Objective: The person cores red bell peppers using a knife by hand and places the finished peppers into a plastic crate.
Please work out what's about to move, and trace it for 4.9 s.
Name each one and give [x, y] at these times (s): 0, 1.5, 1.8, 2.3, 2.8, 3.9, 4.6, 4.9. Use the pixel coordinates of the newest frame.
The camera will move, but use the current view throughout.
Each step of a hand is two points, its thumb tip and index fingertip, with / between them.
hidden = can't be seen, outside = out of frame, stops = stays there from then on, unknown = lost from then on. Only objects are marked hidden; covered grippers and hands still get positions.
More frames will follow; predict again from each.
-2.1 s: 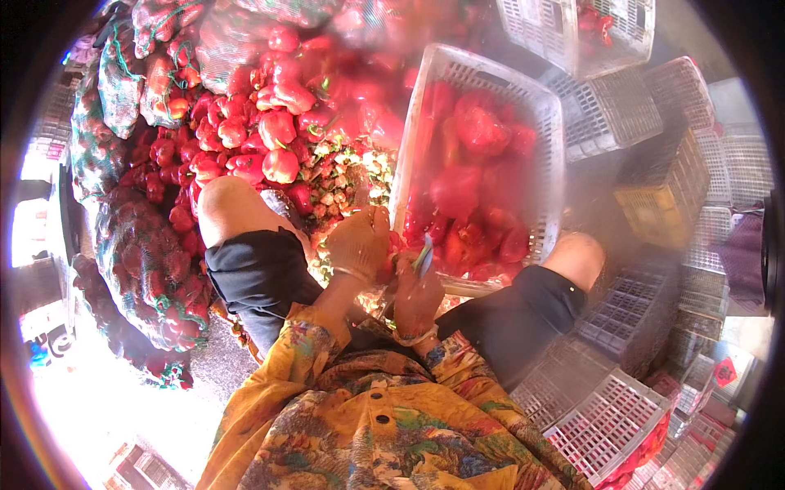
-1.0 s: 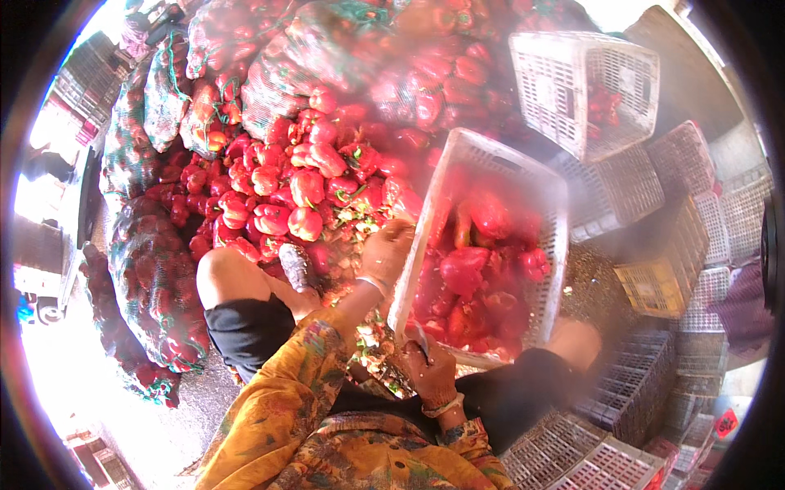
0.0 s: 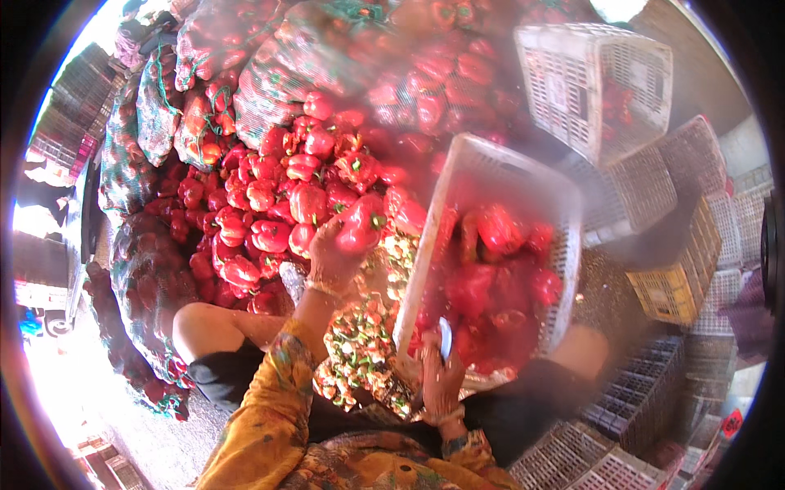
curved knife: [444, 341] [438, 348] [445, 354] [512, 336] [497, 392] [492, 211] [534, 220] [535, 226]
red bell pepper: [361, 225] [409, 379] [406, 377] [394, 360] [507, 288] [494, 224] [506, 218] [506, 218]
pale pepper core: hidden hidden hidden [474, 326] [509, 360] hidden hidden hidden
left hand: [333, 222]/[346, 210] [398, 319]/[389, 328] [386, 304]/[385, 315] [364, 302]/[374, 305] [497, 286]/[501, 276] [435, 331]/[448, 315] stops
right hand: [426, 348]/[423, 341] [418, 348]/[419, 345] [428, 347]/[427, 345] [507, 330]/[491, 331] [536, 368]/[519, 363] [491, 209]/[500, 205] [530, 231]/[535, 221] [533, 226]/[539, 218]

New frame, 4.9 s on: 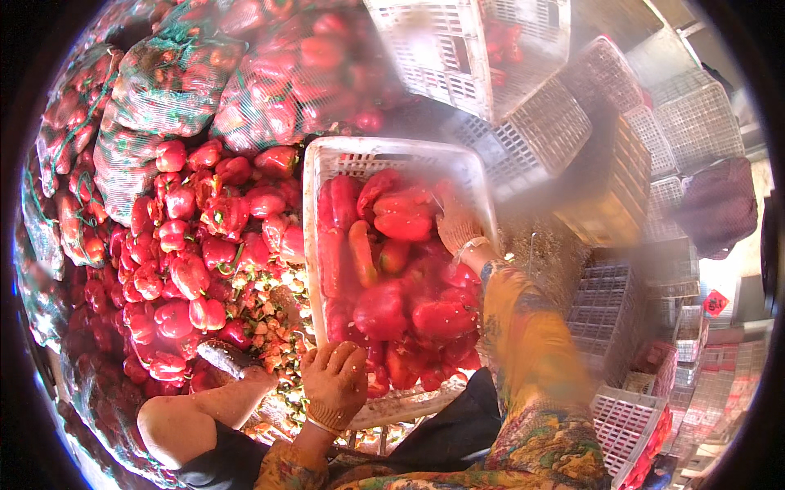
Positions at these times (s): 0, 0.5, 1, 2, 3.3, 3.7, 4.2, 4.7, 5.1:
curved knife: [438, 206] hidden hidden [439, 287] hidden hidden [410, 379] [340, 360] [390, 408]
orange-red bell pepper: [392, 256] [392, 256] [392, 256] [392, 256] [379, 241] [403, 284] [368, 318] [229, 344] [224, 344]
left hand: [357, 366]/[362, 352] [360, 364]/[365, 351] [358, 373]/[364, 359] [430, 302]/[428, 284] [371, 244]/[375, 244] [350, 282]/[384, 262] [211, 324]/[296, 261] [272, 411]/[251, 318] [223, 384]/[236, 306]
right hand: [436, 207]/[440, 195] [424, 179]/[428, 175] [386, 187]/[395, 188] [437, 290]/[443, 291] [428, 305]/[431, 295] [449, 291]/[435, 246] [408, 323]/[417, 274] [267, 386]/[309, 320] [343, 413]/[330, 397]

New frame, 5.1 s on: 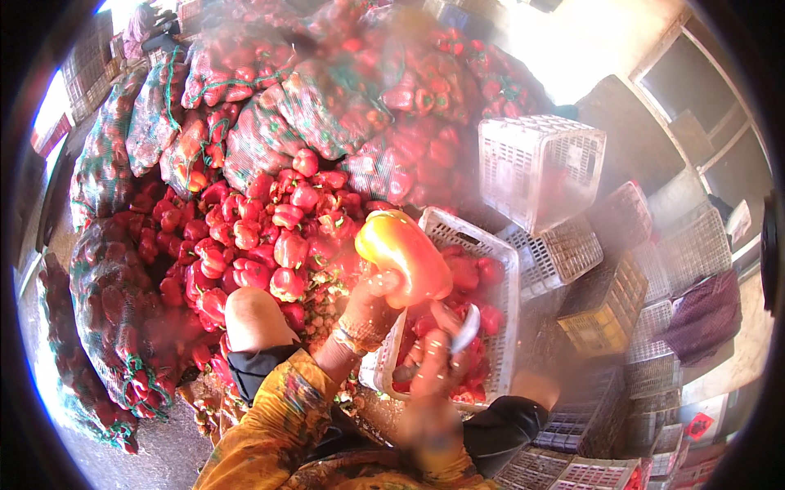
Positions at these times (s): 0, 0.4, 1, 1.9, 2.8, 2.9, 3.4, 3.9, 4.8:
curved knife: [465, 332] [449, 382] [437, 368] hidden [464, 330] [484, 316] [604, 222] [505, 315] [451, 268]
orange-red bell pepper: [404, 256] [408, 288] [423, 362] [433, 378] [441, 298] [436, 280] stops
yellow-green pepper piece: hidden hidden [432, 342] [440, 353] [532, 275] [541, 267] [579, 226] hidden hidden
left hand: [388, 277]/[402, 250] [391, 301]/[403, 279] [424, 366]/[431, 349] [434, 379]/[432, 364] [426, 308]/[417, 293] [427, 322]/[419, 300] [419, 347]/[429, 333] [413, 353]/[422, 345] [406, 357]/[417, 347]
right hand: [434, 333]/[429, 322] [428, 407]/[423, 401] [449, 374]/[456, 358] [439, 364]/[443, 350] [456, 335]/[469, 325] [471, 330]/[480, 324] [597, 228]/[588, 240] [494, 308]/[482, 318] [455, 280]/[454, 286]

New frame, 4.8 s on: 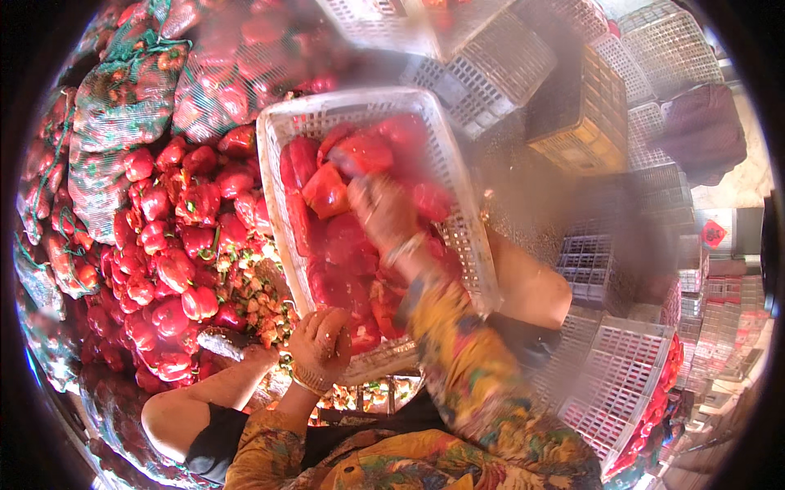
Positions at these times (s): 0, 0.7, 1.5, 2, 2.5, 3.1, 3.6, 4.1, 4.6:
curved knife: [347, 168] hidden hidden [404, 241] [405, 233] [406, 222] [392, 265] [505, 240] [371, 210]
red bell pepper: [199, 202] [199, 202] [199, 202] [199, 202] [207, 200] [238, 228] [372, 300] [380, 278] hidden
short green pepper stem: hidden hidden hidden hidden hidden [229, 249] [307, 253] [432, 258] hidden
left hand: [344, 327]/[346, 316] [348, 330]/[349, 318] [345, 326]/[346, 315] [348, 333]/[351, 321] [214, 210]/[182, 202] [256, 247]/[226, 222] [391, 309]/[377, 269] [395, 294]/[367, 264] [228, 273]/[206, 264]
right hand: [359, 184]/[366, 187] [397, 175]/[410, 176] [413, 195]/[425, 193] [399, 252]/[407, 252] [406, 248]/[413, 250] [393, 235]/[404, 234] [381, 295]/[376, 293] [452, 255]/[440, 247] [363, 250]/[360, 232]

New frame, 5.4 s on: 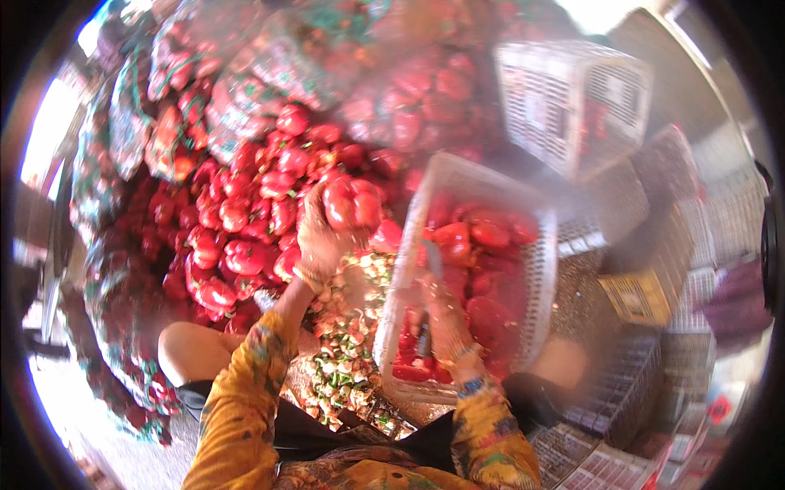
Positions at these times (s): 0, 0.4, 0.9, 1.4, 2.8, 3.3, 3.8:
curved knife: [433, 263] [507, 288] [466, 333] [419, 359] hidden [472, 329] [490, 347]
red bell pepper: [352, 205] [466, 311] [422, 319] [397, 307] [453, 339] [452, 326] [475, 322]
left hand: [366, 234]/[327, 187] [444, 323]/[464, 279] [428, 336]/[400, 273] [392, 318]/[357, 252] [447, 360]/[474, 311] [463, 341]/[443, 304] [459, 324]/[470, 310]
right hand: [432, 282]/[412, 284] [489, 322]/[488, 284] [463, 359]/[465, 346] [413, 381]/[419, 367] [450, 349]/[451, 330] [451, 338]/[455, 321] [471, 358]/[500, 324]

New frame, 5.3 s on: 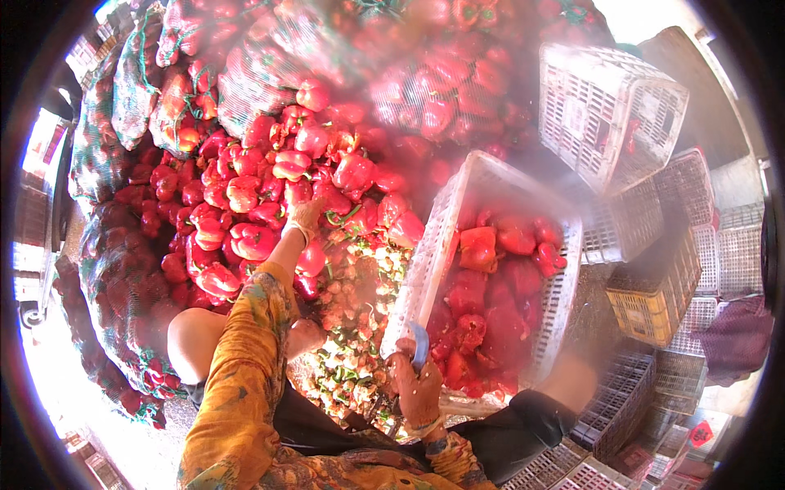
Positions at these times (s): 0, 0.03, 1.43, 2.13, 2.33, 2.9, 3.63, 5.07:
curved knife: [420, 347] [416, 348] [437, 373] [490, 351] [498, 358] [522, 356] [478, 357] [431, 364]
red bell pepper: [329, 198] [331, 199] [427, 335] [466, 379] [473, 383] [475, 389] [459, 361] [474, 257]
long green pepper stem with core: hidden hidden hidden hidden hidden [443, 378] [464, 351] [440, 381]
left hand: [318, 213]/[321, 204] [325, 210]/[324, 200] [413, 327]/[389, 270] [452, 385]/[446, 325] [454, 384]/[452, 336] [433, 342]/[457, 331] [435, 304]/[462, 308] [474, 259]/[481, 237]
right hand: [397, 357]/[394, 345] [396, 359]/[395, 347] [431, 396]/[442, 393] [458, 387]/[483, 336] [473, 390]/[474, 352] [503, 387]/[489, 382] [446, 372]/[483, 329] [410, 395]/[427, 363]

